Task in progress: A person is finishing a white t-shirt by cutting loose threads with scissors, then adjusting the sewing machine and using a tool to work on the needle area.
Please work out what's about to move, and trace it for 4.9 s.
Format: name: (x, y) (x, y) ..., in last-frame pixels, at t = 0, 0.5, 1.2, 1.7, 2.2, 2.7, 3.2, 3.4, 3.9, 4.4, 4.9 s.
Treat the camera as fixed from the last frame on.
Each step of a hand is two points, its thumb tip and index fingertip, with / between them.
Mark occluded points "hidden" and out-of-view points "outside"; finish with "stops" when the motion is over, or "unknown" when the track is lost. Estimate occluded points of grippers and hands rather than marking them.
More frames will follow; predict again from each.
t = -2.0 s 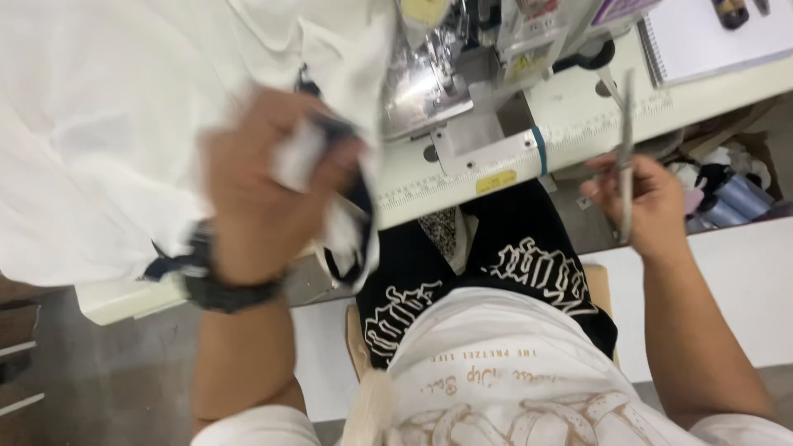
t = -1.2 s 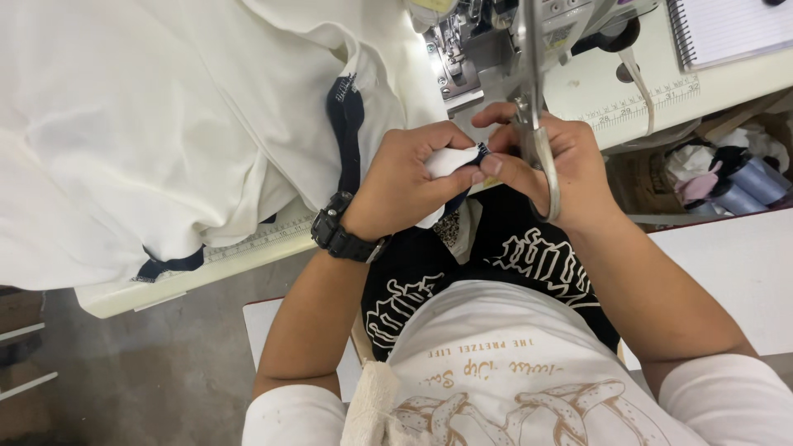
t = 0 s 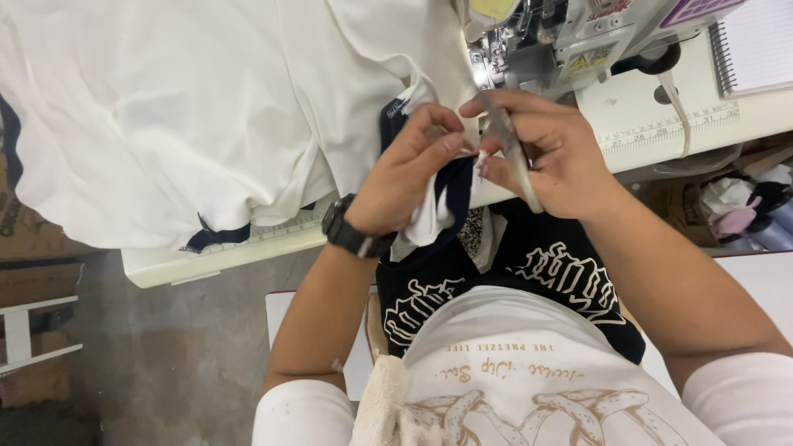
metal scissors: (502, 134) (567, 94) (548, 212) (539, 206) (544, 208) (546, 210) (542, 209) (543, 208) (545, 211) stops
white t-shirt with navy trim: (378, 105) (397, 121) (409, 120) (411, 116) (414, 116) (408, 123) (405, 124) (404, 124) (407, 123) stops
left hand: (460, 145)/(461, 138) (499, 185)/(502, 172) (500, 156)/(498, 151) (497, 159)/(496, 153) (504, 166)/(507, 161) (500, 167)/(506, 172) (503, 166)/(508, 178) (507, 167)/(509, 176) (509, 172)/(511, 181) stops
right hand: (477, 172)/(480, 158) (511, 143)/(520, 153) (534, 297)/(554, 254) (520, 288)/(564, 241) (525, 265)/(564, 249) (538, 264)/(562, 257) (568, 296)/(552, 251) (571, 299)/(548, 251) (566, 305)/(550, 251) (537, 274)/(558, 257) (559, 299)/(553, 253)

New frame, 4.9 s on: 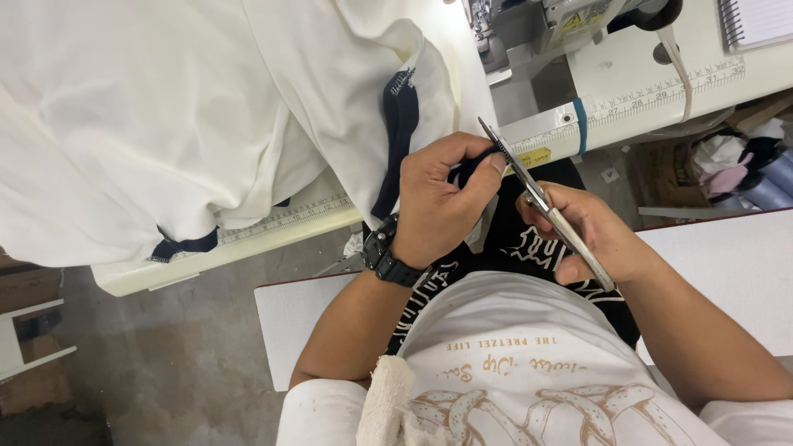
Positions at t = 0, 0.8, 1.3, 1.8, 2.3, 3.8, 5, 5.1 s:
metal scissors: (539, 198) (540, 197) (539, 197) (542, 199) (572, 182) (551, 98) (551, 194) (551, 194)
left hand: (499, 155)/(505, 167) (507, 161)/(510, 173) (504, 164)/(507, 176) (503, 165)/(509, 177) (505, 160)/(516, 168) (490, 181)/(501, 169) (466, 157)/(472, 151) (466, 157)/(472, 150)
right hand: (557, 291)/(548, 239) (533, 264)/(549, 242) (557, 295)/(548, 237) (530, 260)/(547, 242) (561, 243)/(556, 234) (510, 166)/(515, 165) (524, 271)/(592, 221) (524, 270)/(590, 223)

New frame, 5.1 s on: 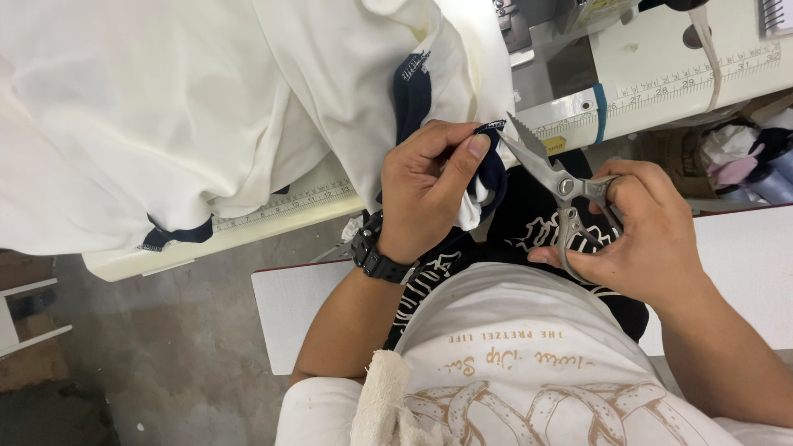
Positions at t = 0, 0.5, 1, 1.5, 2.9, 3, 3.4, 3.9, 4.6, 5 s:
metal scissors: (565, 187) (565, 181) (594, 124) (680, 61) (551, 179) (551, 179) (551, 175) (552, 176) (534, 188) (531, 178)
left hand: (481, 147)/(488, 140) (488, 152)/(493, 148) (508, 163)/(516, 152) (504, 166)/(511, 158) (459, 139)/(464, 135) (458, 139)/(463, 136) (457, 139)/(462, 138) (459, 141)/(464, 139) (460, 138)/(471, 139) (456, 134)/(467, 137)
right hand: (534, 266)/(606, 218) (533, 261)/(611, 220) (543, 174)/(559, 157) (594, 103)/(587, 101) (524, 262)/(594, 216) (524, 262)/(594, 215) (525, 252)/(602, 206) (526, 250)/(605, 201) (522, 281)/(558, 229) (506, 254)/(563, 211)

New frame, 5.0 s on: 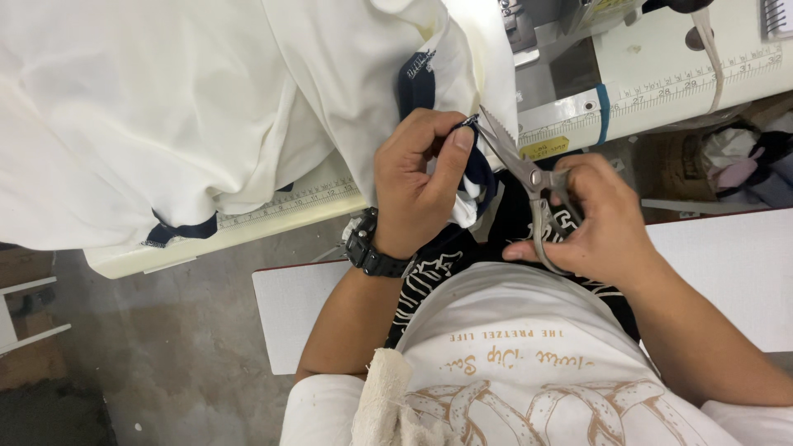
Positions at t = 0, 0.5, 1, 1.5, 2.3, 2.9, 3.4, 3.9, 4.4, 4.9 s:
metal scissors: (534, 178) (526, 184) (521, 173) (516, 161) (576, 150) (586, 105) (566, 119) (654, 97) (594, 98) (619, 64)
white t-shirt with navy trim: (394, 89) (395, 87) (395, 88) (391, 70) (402, 84) stops
left hand: (462, 133)/(472, 137) (461, 136)/(474, 142) (464, 140)/(469, 136) (461, 132)/(472, 128) (485, 150)/(494, 136) (509, 160)/(514, 143) (513, 157)/(514, 146) (510, 150)/(514, 140) (503, 168)/(498, 156) (498, 145)/(505, 148)
right hand: (509, 254)/(566, 212) (512, 275)/(550, 218) (505, 269)/(536, 206) (494, 240)/(545, 192) (537, 184)/(589, 190) (524, 156)/(538, 148) (534, 141)/(543, 149) (599, 141)/(612, 130) (543, 149)/(546, 152) (545, 159)/(552, 155)

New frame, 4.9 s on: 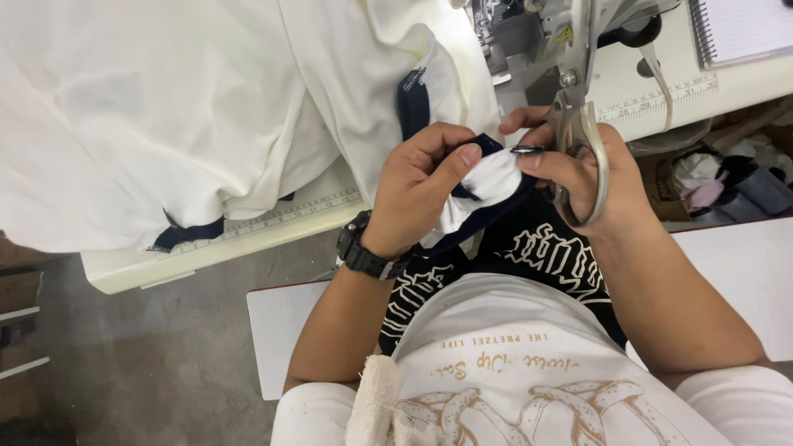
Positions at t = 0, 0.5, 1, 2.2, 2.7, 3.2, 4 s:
metal scissors: (574, 84) (546, 107) (387, 143) (382, 162) (376, 339) (292, 295) (517, 190)
white t-shirt with navy trim: (396, 105) (385, 114) (278, 187) (313, 179) outside (235, 438) (308, 331)
left hand: (477, 151)/(483, 154) (438, 172)/(446, 178) (197, 272)/(212, 261) (353, 260)/(331, 240) unknown
right hand: (519, 165)/(525, 162) (504, 173)/(522, 193) (366, 216)/(357, 152) (279, 196)/(336, 171) (169, 380)/(175, 340) (295, 343)/(298, 317) (510, 229)/(537, 227)

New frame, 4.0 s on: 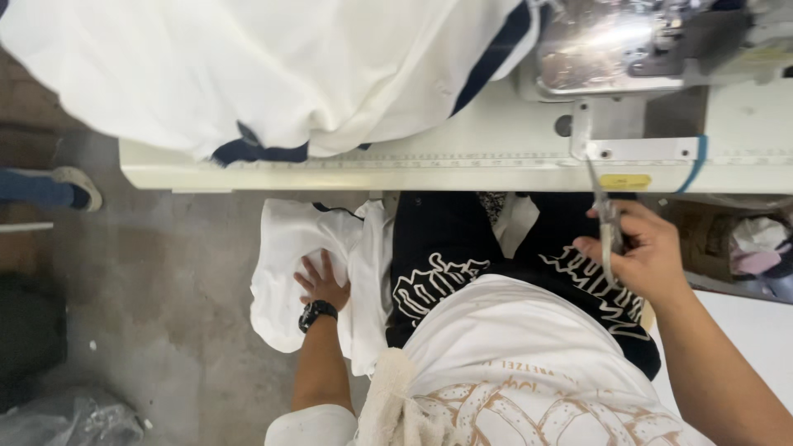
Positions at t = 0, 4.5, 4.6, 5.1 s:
metal scissors: (605, 213) hidden hidden (573, 181)
white t-shirt with navy trim: (322, 279) (294, 271) stops
white t-shirt with navy trim: (273, 68) (361, 2) (362, 2) (375, 13)
left hand: (350, 288)/(323, 257) (466, 50)/(477, 58) (459, 60)/(470, 70) (448, 80)/(447, 104)

